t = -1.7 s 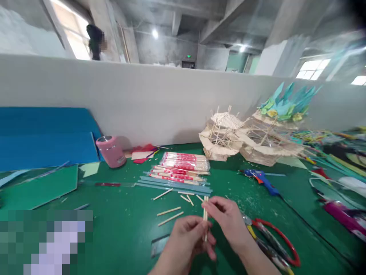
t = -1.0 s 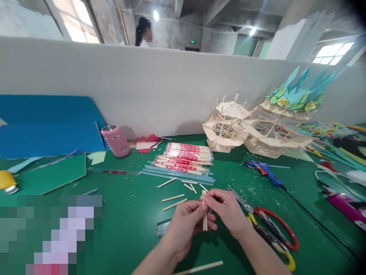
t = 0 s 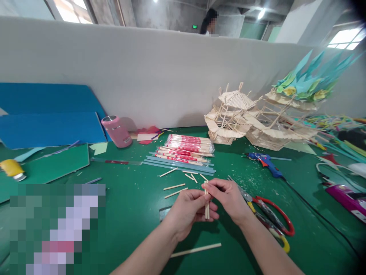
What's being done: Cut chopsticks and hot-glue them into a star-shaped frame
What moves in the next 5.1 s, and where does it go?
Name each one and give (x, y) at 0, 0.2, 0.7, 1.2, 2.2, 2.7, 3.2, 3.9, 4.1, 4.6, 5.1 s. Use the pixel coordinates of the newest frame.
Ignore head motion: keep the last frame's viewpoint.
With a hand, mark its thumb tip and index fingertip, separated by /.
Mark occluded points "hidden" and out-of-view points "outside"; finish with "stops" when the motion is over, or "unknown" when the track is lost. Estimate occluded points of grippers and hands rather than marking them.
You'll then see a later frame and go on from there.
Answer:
pair of short cut chopstick pieces: (207, 202) (207, 202) (206, 203) (206, 201) (213, 205) (211, 211) (210, 214) (210, 210) (210, 211) (178, 187) (158, 173)
scissors with red and yellow handles: (263, 212) (263, 212) (263, 212) (251, 202) (255, 219) (251, 221) (248, 223) (247, 223) (247, 223) (253, 203) (254, 203)
left hand: (213, 193)/(214, 201) (212, 194)/(214, 201) (215, 194)/(218, 201) (212, 192)/(215, 197) (218, 206)/(223, 218) (215, 212)/(226, 218) (212, 214)/(220, 224) (213, 210)/(219, 221) (211, 211)/(219, 223) (182, 181)/(186, 183) (161, 166)/(162, 166)
right hand: (206, 185)/(204, 192) (206, 186)/(205, 194) (207, 187)/(205, 194) (250, 204)/(243, 194) (256, 239)/(255, 202) (257, 243)/(252, 204) (250, 242)/(250, 222) (253, 247)/(247, 218) (251, 248)/(248, 223) (254, 209)/(256, 200) (220, 250)/(212, 244)

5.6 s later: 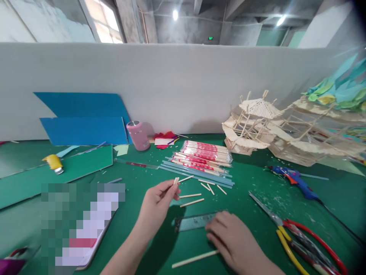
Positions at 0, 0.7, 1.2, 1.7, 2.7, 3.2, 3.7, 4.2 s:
red printed chopstick wrapper: hidden hidden hidden hidden (238, 194) (232, 197) stops
short cut chopstick piece: (190, 196) hidden hidden hidden (209, 205) (209, 203) (203, 204) (203, 204)
short cut chopstick piece: (192, 202) (191, 200) hidden hidden (209, 207) (210, 204) (204, 207) (204, 207)
tiny chopstick offcut: (205, 187) (195, 188) (186, 188) (178, 198) (170, 201) stops
tiny chopstick offcut: (210, 189) (199, 189) (190, 189) (186, 191) (167, 193) stops
left hand: (180, 185)/(182, 187) (189, 202)/(195, 202) (176, 185)/(180, 185) (185, 182)/(186, 191) (204, 204)/(203, 215) (206, 205)/(208, 207) (181, 202)/(188, 201) (178, 190)/(184, 185)
right hand: (210, 231)/(206, 232) (206, 184)/(207, 184) (190, 185)/(189, 187) (216, 161)/(215, 163) (265, 218)/(256, 209) (261, 221)/(251, 210) stops

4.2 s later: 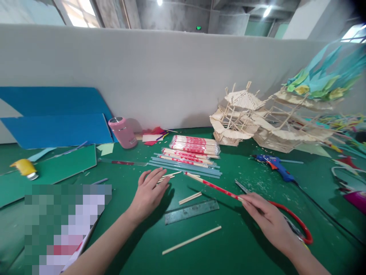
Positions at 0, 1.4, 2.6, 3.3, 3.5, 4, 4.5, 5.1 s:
red printed chopstick wrapper: (217, 187) (205, 197) (238, 204) hidden hidden hidden hidden hidden
full-length wooden chopstick: (214, 185) (227, 185) hidden (244, 189) (220, 188) (190, 169) (184, 173) (180, 157)
full-length wooden chopstick: (214, 186) (228, 188) hidden (247, 191) (222, 189) (219, 180) (198, 181) (187, 189)
left hand: (166, 186)/(172, 180) (189, 205)/(186, 222) (217, 224)/(221, 232) (234, 236)/(238, 218) (212, 201)/(217, 213) (186, 177)/(187, 185) (182, 178)/(184, 186) (184, 159)/(184, 165)
right hand: (243, 205)/(234, 198) (269, 158)/(261, 167) unknown

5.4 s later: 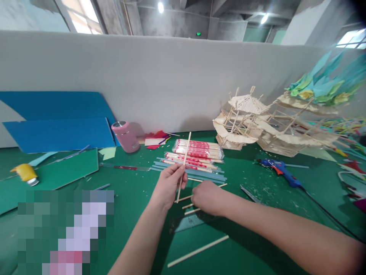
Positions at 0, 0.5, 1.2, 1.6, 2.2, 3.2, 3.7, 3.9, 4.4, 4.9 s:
full-length wooden chopstick: (184, 167) (180, 167) (190, 169) (190, 168) (206, 161) (223, 163) (217, 160) stops
short cut chopstick piece: (188, 206) (198, 186) (193, 191) (192, 192) (209, 183) (219, 190) (215, 187) (213, 187) (210, 187) (210, 186)
left hand: (189, 166)/(189, 170) (185, 165)/(185, 167) (194, 170)/(194, 170) (195, 169)/(192, 168) (204, 174)/(206, 174) (218, 185)/(222, 191) (215, 182)/(218, 188) stops
right hand: (199, 202)/(199, 207) (201, 191)/(202, 193) (193, 198)/(194, 197) (192, 199)/(195, 197) (204, 186)/(206, 187) (216, 165)/(215, 174) (212, 175)/(212, 184) (212, 175)/(212, 184) (209, 176)/(211, 185) (210, 174)/(211, 181)

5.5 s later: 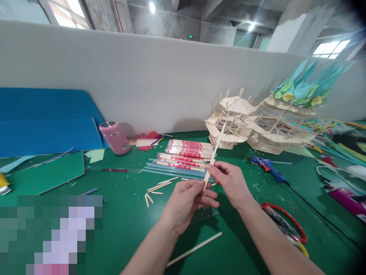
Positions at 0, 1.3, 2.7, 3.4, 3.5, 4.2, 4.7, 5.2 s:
scissors with red and yellow handles: (280, 222) (280, 222) (280, 222) (262, 211) (265, 211) (234, 225) (238, 233) (237, 233)
full-length wooden chopstick: (214, 154) (215, 161) (208, 171) (202, 168) (202, 171) (208, 195) (218, 201) (218, 206)
short cut chopstick piece: (208, 176) (208, 190) (203, 195) (196, 193) (196, 195) (194, 228) (201, 232) (199, 235)
left hand: (208, 181)/(213, 187) (215, 187)/(217, 196) (212, 183)/(213, 186) (204, 182)/(205, 187) (205, 185)/(205, 190) (210, 212)/(209, 224) (221, 216)/(219, 230) (219, 219)/(217, 234)
right hand: (208, 167)/(209, 173) (211, 171)/(211, 179) (215, 177)/(211, 177) (281, 227)/(273, 211) (281, 227)/(273, 210) (247, 262)/(228, 223) (252, 262)/(230, 228) (248, 263)/(228, 233)

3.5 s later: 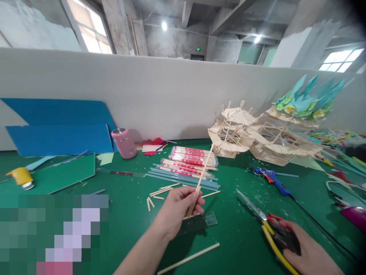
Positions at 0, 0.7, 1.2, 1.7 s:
scissors with red and yellow handles: (268, 225) (230, 236) (233, 244) (232, 246)
full-length wooden chopstick: (201, 178) (205, 202) (213, 208) (214, 213)
short cut chopstick piece: (194, 202) (190, 233) (196, 237) (194, 240)
left hand: (203, 192)/(203, 197) (205, 218)/(205, 230) (215, 222)/(213, 237) (214, 226)/(211, 241)
right hand: (284, 244)/(276, 225) (242, 274)/(226, 233) (245, 273)/(228, 239) outside/(226, 244)

